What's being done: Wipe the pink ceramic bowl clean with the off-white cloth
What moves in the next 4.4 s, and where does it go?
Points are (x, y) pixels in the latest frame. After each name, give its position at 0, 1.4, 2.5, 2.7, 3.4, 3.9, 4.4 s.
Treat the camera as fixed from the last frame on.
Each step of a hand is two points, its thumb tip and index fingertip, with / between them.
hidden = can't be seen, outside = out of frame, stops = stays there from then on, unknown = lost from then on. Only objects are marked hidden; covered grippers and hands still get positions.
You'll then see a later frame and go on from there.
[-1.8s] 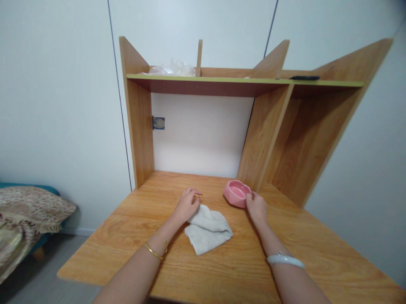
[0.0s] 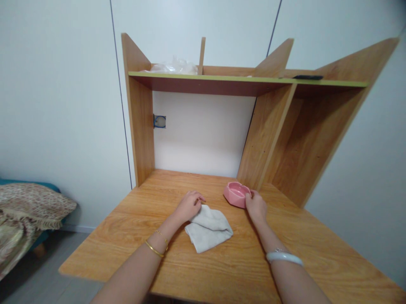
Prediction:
off-white cloth: (208, 228) (208, 228) (208, 228) (208, 228) (210, 227) (215, 222) (210, 208)
left hand: (198, 201)/(205, 203) (198, 202)/(205, 204) (196, 203)/(200, 202) (191, 203)/(195, 201) (191, 208)/(193, 210) (197, 225)/(196, 225) (192, 203)/(199, 198)
right hand: (248, 194)/(249, 191) (247, 194)/(248, 192) (223, 189)/(223, 197) (203, 209)/(204, 210) (209, 199)/(207, 200) (224, 187)/(224, 187) (230, 189)/(232, 189)

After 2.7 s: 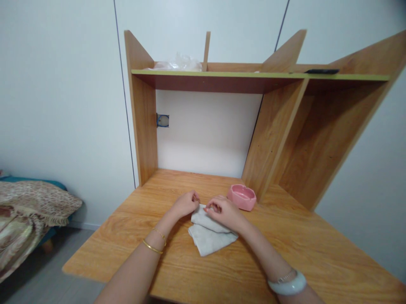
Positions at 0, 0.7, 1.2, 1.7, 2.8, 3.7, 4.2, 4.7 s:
off-white cloth: (213, 231) (214, 229) (219, 224) (214, 209) (193, 216) (207, 218) (219, 221) (257, 225)
left hand: (194, 204)/(198, 202) (194, 209)/(196, 211) (200, 226)/(199, 227) (195, 204)/(203, 199) (181, 187)/(185, 185) (200, 210)/(200, 217) (197, 203)/(201, 208) (197, 204)/(201, 209)
right hand: (206, 210)/(207, 211) (213, 200)/(211, 202) (229, 188)/(228, 188) (235, 190)/(237, 190) (198, 218)/(196, 215) (214, 208)/(224, 216) (237, 221)/(241, 222) (274, 225)/(276, 228)

